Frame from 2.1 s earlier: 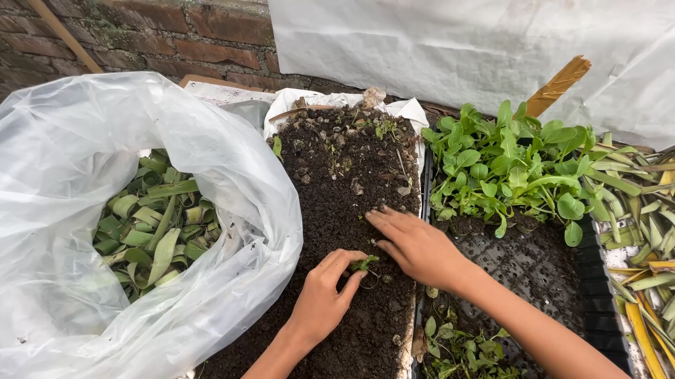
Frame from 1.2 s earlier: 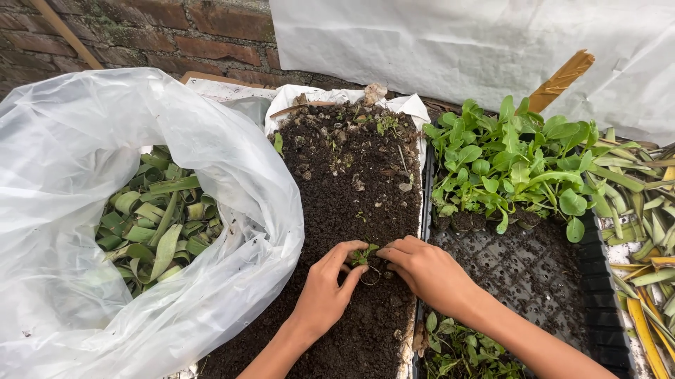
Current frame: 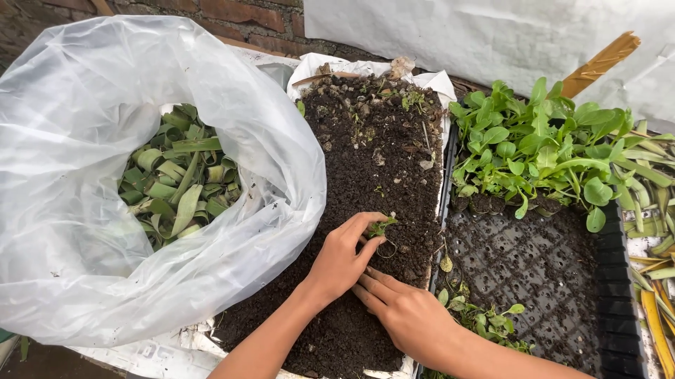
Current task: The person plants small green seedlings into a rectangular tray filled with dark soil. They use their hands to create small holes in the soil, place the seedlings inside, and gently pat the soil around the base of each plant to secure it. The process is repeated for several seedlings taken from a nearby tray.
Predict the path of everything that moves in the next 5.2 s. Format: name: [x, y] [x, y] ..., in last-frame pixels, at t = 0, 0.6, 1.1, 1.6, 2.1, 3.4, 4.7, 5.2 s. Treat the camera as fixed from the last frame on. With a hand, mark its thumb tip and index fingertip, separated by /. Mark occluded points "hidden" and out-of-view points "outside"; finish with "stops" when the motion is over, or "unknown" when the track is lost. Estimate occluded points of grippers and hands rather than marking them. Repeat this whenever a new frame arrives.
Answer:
right hand: [386, 310]/[354, 285] [394, 341]/[369, 321] [398, 340]/[382, 327] [408, 269]/[389, 255] [395, 255]/[387, 232] [396, 280]/[384, 244] [395, 277]/[385, 242] [395, 286]/[382, 244]

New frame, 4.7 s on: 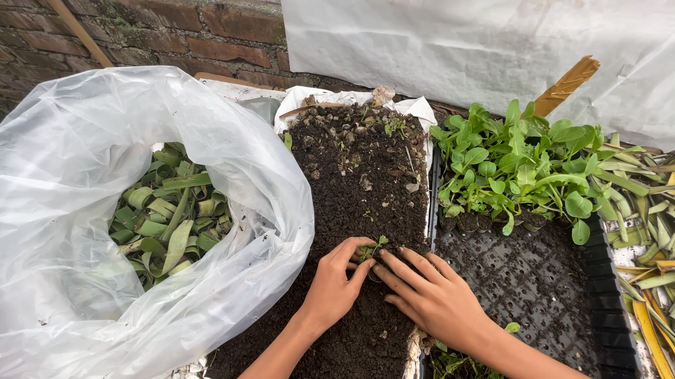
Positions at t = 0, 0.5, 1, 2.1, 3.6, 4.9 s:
left hand: [371, 262]/[377, 246] [371, 262]/[377, 245] [372, 263]/[378, 243] [372, 263]/[379, 243] [377, 266]/[371, 247] [375, 263]/[375, 260]
right hand: [388, 302]/[376, 267] [388, 311]/[372, 270] [390, 311]/[377, 270] [388, 305]/[380, 267] [403, 265]/[386, 251] [430, 248]/[410, 221]

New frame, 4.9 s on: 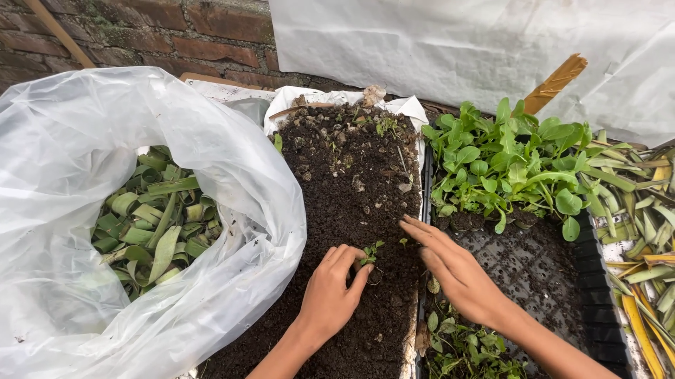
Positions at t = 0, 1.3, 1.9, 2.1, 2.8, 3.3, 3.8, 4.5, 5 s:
right hand: [423, 251]/[403, 224] [422, 282]/[415, 253] [413, 267]/[403, 250] [410, 266]/[395, 239] [414, 286]/[403, 237] [418, 287]/[418, 250] [418, 303]/[417, 265] [421, 293]/[421, 271] [419, 286]/[422, 278]

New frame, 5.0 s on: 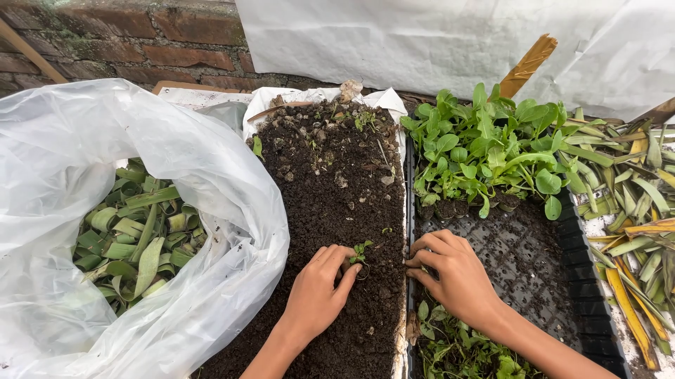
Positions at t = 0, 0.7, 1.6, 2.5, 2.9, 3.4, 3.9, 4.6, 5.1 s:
right hand: [407, 276]/[410, 269] [381, 262]/[372, 249] [382, 253]/[374, 238] [370, 242]/[357, 230] [370, 269]/[365, 250] [374, 281]/[360, 262] [381, 256]/[365, 241] [372, 255]/[361, 241] [375, 267]/[363, 251]

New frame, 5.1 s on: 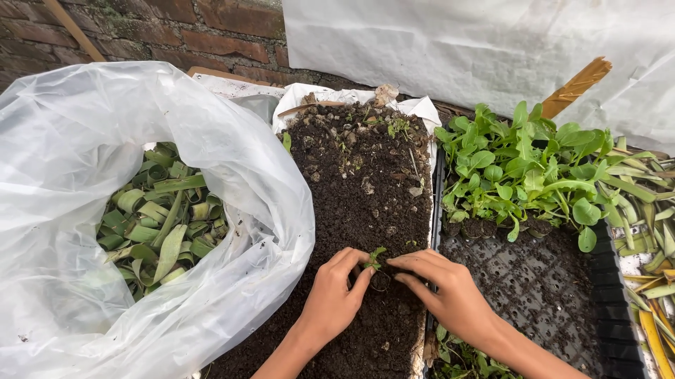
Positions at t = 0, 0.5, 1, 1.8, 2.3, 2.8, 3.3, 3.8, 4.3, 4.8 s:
right hand: [399, 281]/[388, 263] [385, 328]/[367, 288] [392, 313]/[378, 273] [388, 321]/[376, 277] [396, 319]/[383, 274] [394, 318]/[380, 276] [395, 291]/[391, 270] [392, 283]/[386, 267] [406, 285]/[392, 266] [399, 305]/[381, 281]

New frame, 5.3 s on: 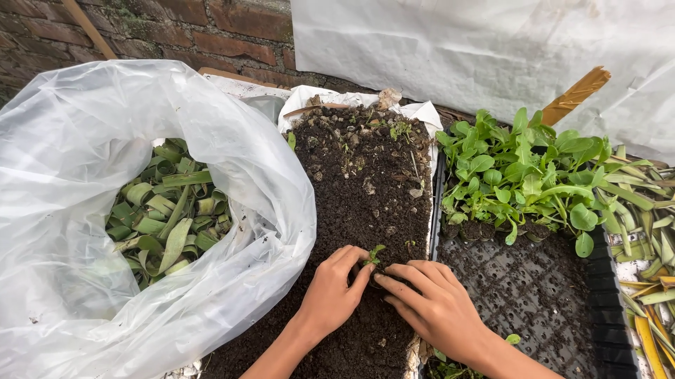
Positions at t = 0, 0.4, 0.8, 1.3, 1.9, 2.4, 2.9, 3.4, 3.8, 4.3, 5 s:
small seedling in a round soil plug: [376, 266] [373, 264] [375, 266] [375, 266] [377, 269] [405, 275] [553, 264] [564, 234] stops
left hand: [370, 266]/[371, 264] [369, 266]/[370, 265] [370, 266]/[371, 265] [369, 266]/[371, 266] [369, 266]/[372, 264] [395, 283]/[395, 259] [524, 291]/[518, 274] [566, 266]/[561, 240] [560, 265]/[559, 238] [561, 266]/[558, 237] [531, 293]/[532, 275]
right hand: [388, 299]/[379, 277] [380, 294]/[377, 286] [389, 309]/[378, 278] [388, 311]/[374, 278] [380, 292]/[377, 264] [407, 297]/[405, 269] [548, 287]/[553, 262] [561, 250]/[571, 231] [565, 246]/[576, 230] [565, 246]/[579, 231] [557, 290]/[570, 278]

